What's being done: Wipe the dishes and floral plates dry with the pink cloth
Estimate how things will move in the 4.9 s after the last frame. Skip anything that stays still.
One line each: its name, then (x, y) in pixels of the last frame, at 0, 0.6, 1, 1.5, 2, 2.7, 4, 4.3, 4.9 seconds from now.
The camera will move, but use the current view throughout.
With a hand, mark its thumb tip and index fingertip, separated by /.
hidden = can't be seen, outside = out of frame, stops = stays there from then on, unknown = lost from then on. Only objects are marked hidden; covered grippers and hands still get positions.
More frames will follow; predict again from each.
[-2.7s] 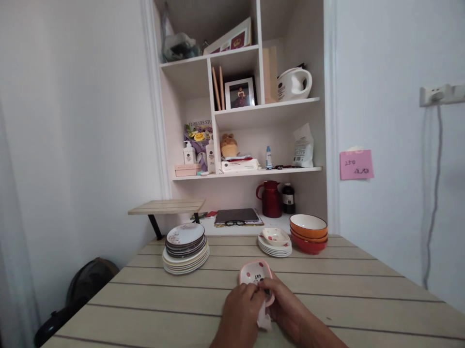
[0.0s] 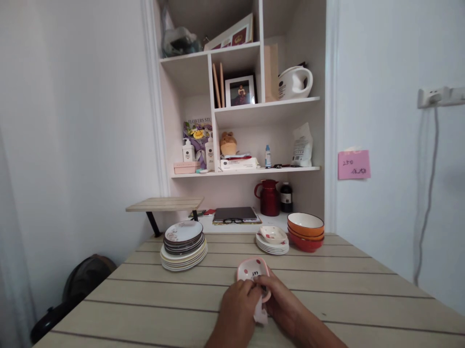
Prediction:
left hand: (253, 303)/(263, 294) (252, 303)/(263, 293) (252, 302)/(264, 292) (252, 297)/(261, 288) (247, 304)/(262, 290) (249, 302)/(264, 286) (260, 297)/(268, 289) stops
right hand: (255, 279)/(252, 268) (254, 279)/(252, 267) (255, 279)/(252, 266) (255, 273)/(253, 264) (255, 271)/(253, 265) (256, 272)/(254, 266) (258, 264)/(256, 283) (267, 257)/(251, 273) (256, 268)/(251, 270)

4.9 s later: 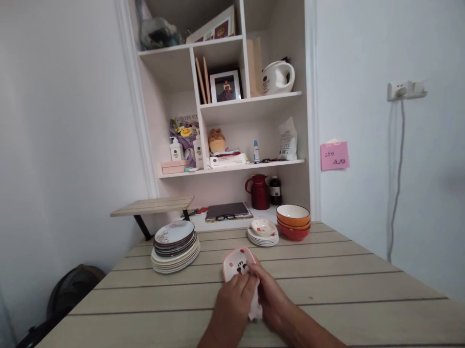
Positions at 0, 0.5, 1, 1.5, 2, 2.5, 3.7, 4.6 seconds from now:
small pink square dish with cat print: (240, 270) (250, 272) (239, 264) (251, 266) (238, 260) (245, 266) (254, 275) (247, 269)
pale pink cloth: (255, 306) (257, 310) (251, 302) (257, 307) (246, 294) (252, 305) (258, 313) (257, 308)
left hand: (248, 291)/(257, 278) (255, 298)/(262, 287) (246, 291)/(253, 276) (256, 296)/(262, 285) (242, 285)/(251, 269) (249, 291)/(258, 279) (257, 299)/(263, 290) (257, 293)/(263, 280)
right hand: (247, 262)/(242, 264) (253, 256)/(247, 267) (246, 261)/(239, 264) (252, 250)/(244, 264) (248, 258)/(240, 262) (251, 254)/(240, 266) stops

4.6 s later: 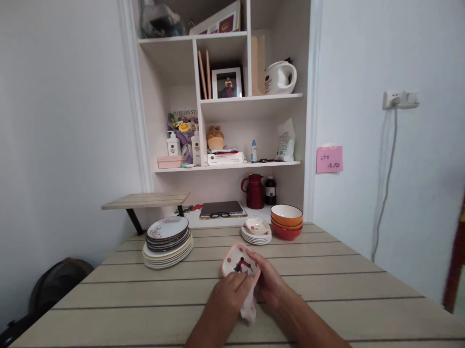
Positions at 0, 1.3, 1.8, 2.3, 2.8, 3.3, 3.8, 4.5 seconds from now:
small pink square dish with cat print: (240, 267) (242, 265) (244, 271) (235, 264) (250, 270) (233, 261) (247, 266) (238, 261)
pale pink cloth: (248, 305) (245, 305) (248, 309) (242, 300) (249, 310) (243, 298) (247, 300) (240, 294)
left hand: (249, 290)/(256, 278) (244, 289)/(251, 282) (248, 293)/(257, 284) (239, 284)/(247, 274) (251, 294)/(257, 287) (238, 285)/(247, 271) (245, 288)/(250, 279) (234, 279)/(240, 270)
right hand: (246, 251)/(240, 260) (252, 245)/(237, 259) (249, 250)/(242, 262) (246, 254)/(235, 261) (250, 250)/(245, 261) (242, 255)/(234, 258) (251, 246)/(242, 257) (245, 255)/(237, 250)

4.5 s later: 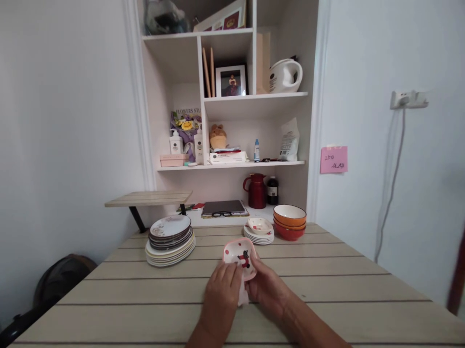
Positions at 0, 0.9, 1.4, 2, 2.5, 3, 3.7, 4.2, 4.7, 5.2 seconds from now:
small pink square dish with cat print: (240, 260) (239, 264) (253, 268) (241, 264) (250, 271) (246, 267) (245, 268) (246, 263) (267, 247) (261, 252)
pale pink cloth: (243, 293) (253, 302) (254, 309) (252, 302) (249, 307) (251, 304) (244, 295) (244, 293) (259, 306) (249, 312)
left hand: (236, 278)/(242, 269) (244, 284)/(252, 274) (253, 295)/(259, 286) (246, 287)/(255, 276) (246, 289)/(252, 284) (250, 289)/(259, 280) (233, 280)/(243, 270) (242, 287)/(251, 287) (264, 330)/(261, 276) (232, 272)/(233, 254)
right hand: (248, 255)/(239, 250) (248, 256)/(239, 248) (253, 252)/(245, 251) (244, 257)/(240, 253) (256, 251)/(246, 254) (247, 255)/(246, 260) (247, 251)/(244, 257) (252, 248)/(246, 250) (276, 237)/(268, 239) (269, 241)/(262, 241)

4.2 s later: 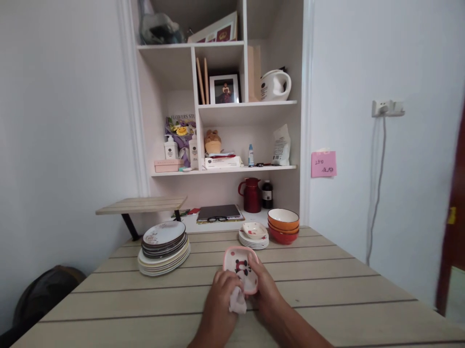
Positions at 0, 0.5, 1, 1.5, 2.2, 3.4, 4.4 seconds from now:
small pink square dish with cat print: (241, 270) (262, 252) (256, 257) (242, 271) (236, 270) (215, 254) (204, 257)
pale pink cloth: (237, 301) (251, 314) (241, 320) (241, 320) (241, 320) (241, 320) (243, 304)
left hand: (237, 295)/(246, 294) (259, 339)/(256, 283) (227, 279)/(227, 261) (239, 292)/(246, 284) (231, 283)/(236, 280) (213, 265)/(216, 265) (199, 263)/(200, 256)
right hand: (246, 253)/(241, 256) (270, 242)/(263, 244) (263, 246)/(257, 246) (248, 253)/(236, 262) (246, 254)/(233, 269) (246, 254)/(241, 248) (250, 291)/(246, 268)

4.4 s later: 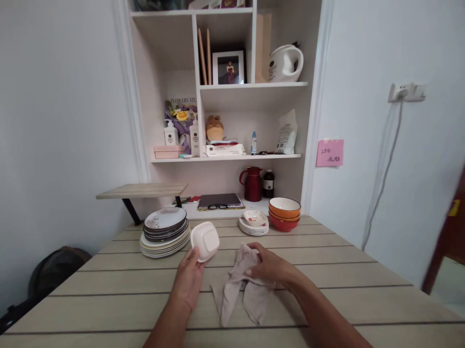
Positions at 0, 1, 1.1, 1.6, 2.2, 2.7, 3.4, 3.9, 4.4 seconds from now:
pale pink cloth: (243, 285) (266, 245) (267, 241) (268, 271) (270, 307) (283, 242) (278, 312) (284, 310) (286, 304)

